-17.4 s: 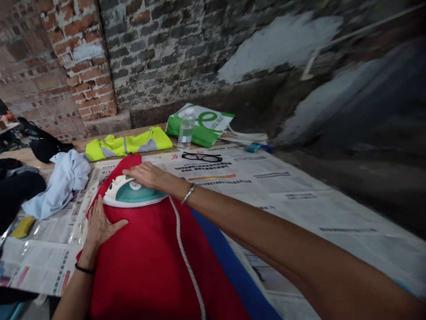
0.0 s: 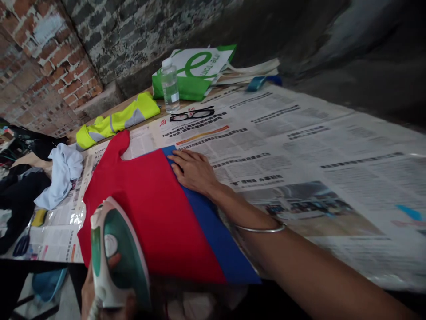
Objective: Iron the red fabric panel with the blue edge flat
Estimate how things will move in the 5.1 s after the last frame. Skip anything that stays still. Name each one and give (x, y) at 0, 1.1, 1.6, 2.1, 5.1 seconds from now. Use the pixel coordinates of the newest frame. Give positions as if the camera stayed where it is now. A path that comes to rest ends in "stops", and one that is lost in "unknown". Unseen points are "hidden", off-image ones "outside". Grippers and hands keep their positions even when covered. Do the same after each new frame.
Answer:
white and teal steam iron: hidden (153, 233) (125, 230) (103, 227) hidden

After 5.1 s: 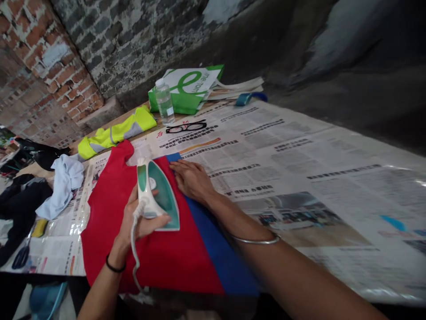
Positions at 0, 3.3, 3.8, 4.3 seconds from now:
white and teal steam iron: hidden hidden (155, 219) (162, 202)

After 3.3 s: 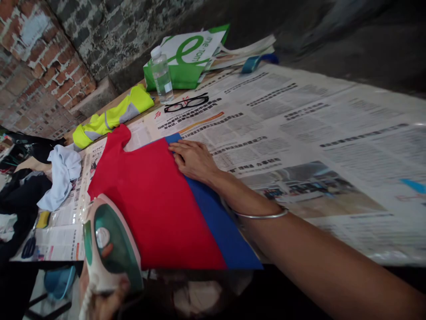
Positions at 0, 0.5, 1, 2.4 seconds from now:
white and teal steam iron: hidden (153, 203) (160, 185) (145, 251)

